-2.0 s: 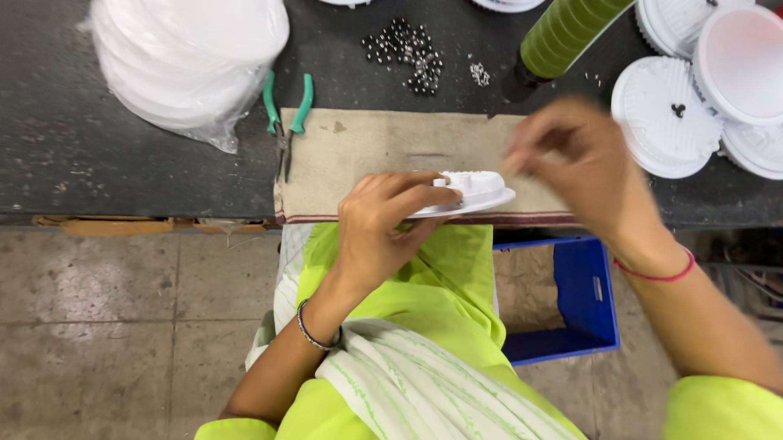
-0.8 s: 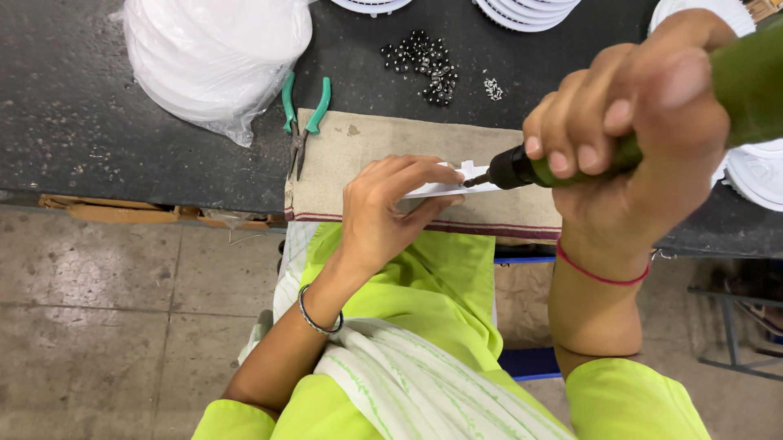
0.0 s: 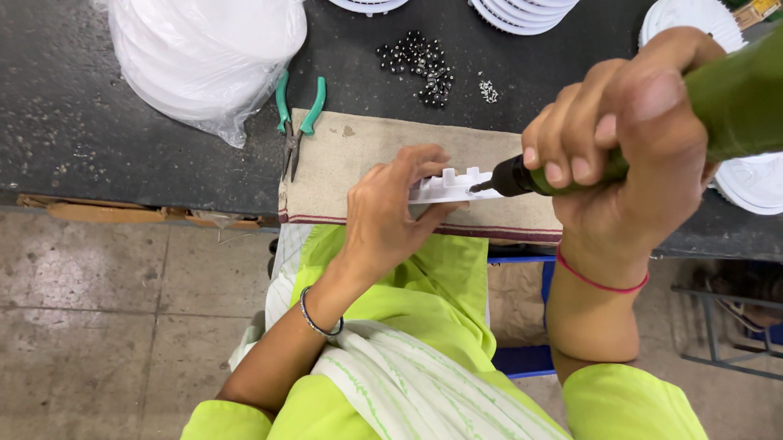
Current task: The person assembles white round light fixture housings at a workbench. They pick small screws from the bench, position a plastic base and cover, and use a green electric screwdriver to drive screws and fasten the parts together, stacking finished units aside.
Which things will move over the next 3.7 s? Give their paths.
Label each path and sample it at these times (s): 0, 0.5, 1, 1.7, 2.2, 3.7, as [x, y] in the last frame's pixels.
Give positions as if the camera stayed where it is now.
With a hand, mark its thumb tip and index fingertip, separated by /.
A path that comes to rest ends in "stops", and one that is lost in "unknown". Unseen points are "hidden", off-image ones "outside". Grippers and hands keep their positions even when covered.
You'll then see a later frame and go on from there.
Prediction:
green electric screwdriver: [691, 120] [693, 104] [614, 60] outside stops
white round light housing with cover: [462, 188] [459, 185] [463, 222] [418, 174] [409, 182] [431, 221]
left hand: [457, 202]/[438, 157] [462, 198]/[447, 141] [415, 226]/[435, 193] [367, 171]/[343, 135] [343, 170]/[348, 158] [355, 190]/[352, 156]
right hand: [660, 88]/[621, 152] [614, 76]/[610, 136] [558, 11]/[561, 34] [540, 175]/[525, 142] [438, 214]/[442, 176] [460, 259]/[454, 248]

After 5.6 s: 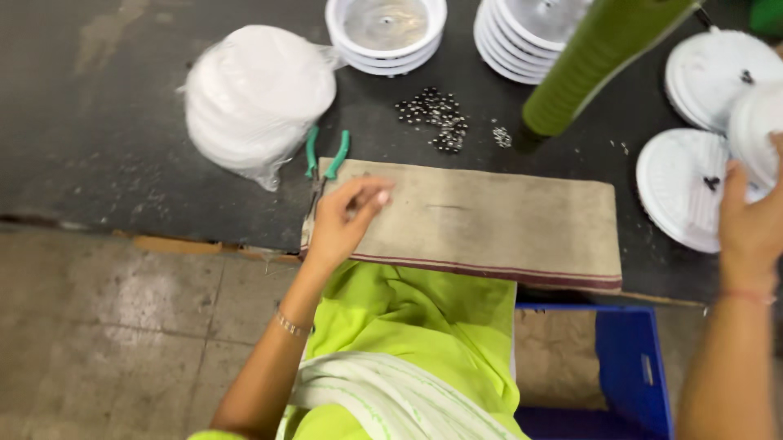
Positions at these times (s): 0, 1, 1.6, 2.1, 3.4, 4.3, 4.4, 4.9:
green electric screwdriver: [599, 46] [599, 46] [599, 46] [599, 46] hidden [484, 110] [472, 105] [475, 122]
white round light housing with cover: [763, 134] [740, 143] stops
white round ribbed housing base: [385, 20] [387, 14] [356, 82] [398, 191] [441, 211] stops
left hand: [384, 195]/[386, 184] [384, 38]/[387, 30] [293, 89]/[301, 85] [336, 191]/[346, 191] [435, 269]/[395, 185] [443, 272]/[392, 185] stops
right hand: [708, 174]/[742, 150] [489, 209]/[489, 201] stops

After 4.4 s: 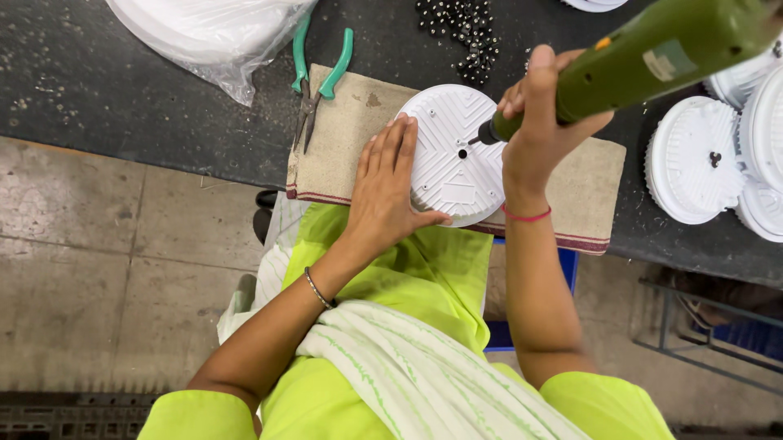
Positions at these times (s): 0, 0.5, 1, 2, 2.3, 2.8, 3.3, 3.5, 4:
green electric screwdriver: [626, 68] [628, 97] [603, 81] [746, 150] [772, 204] [767, 241] [763, 229] [761, 231] [737, 217]
small black cable clamp with screws: hidden hidden hidden hidden hidden hidden hidden [465, 41] [464, 118]
left hand: [444, 224]/[406, 120] [444, 222]/[406, 120] [445, 224]/[405, 118] [429, 198]/[408, 120] [420, 74]/[425, 66] [448, 38]/[463, 37] [459, 44]/[466, 41] [459, 41]/[462, 37] [454, 124]/[463, 111]
right hand: [545, 58]/[551, 76] [567, 55]/[571, 68] [549, 56]/[558, 66] [652, 98]/[669, 105] [665, 153]/[677, 169] [655, 186]/[666, 205] [640, 179]/[660, 193] [638, 180]/[658, 194] [621, 166]/[637, 182]

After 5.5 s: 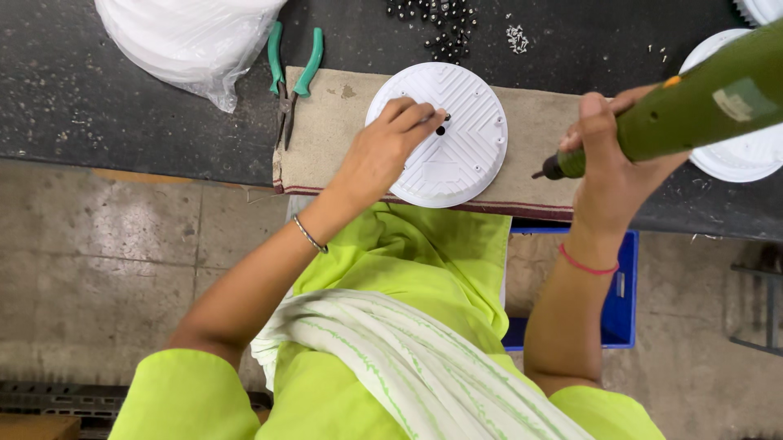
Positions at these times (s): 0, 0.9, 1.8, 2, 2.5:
green electric screwdriver: [679, 114] [593, 12] outside outside outside
left hand: [408, 142]/[440, 113] [414, 145]/[439, 115] [418, 144]/[438, 111] [416, 146]/[436, 111] [416, 127]/[420, 94]
right hand: [591, 97]/[621, 105] [499, 8]/[512, 31] [486, 4]/[503, 17] [493, 2]/[511, 14] [499, 2]/[513, 12]

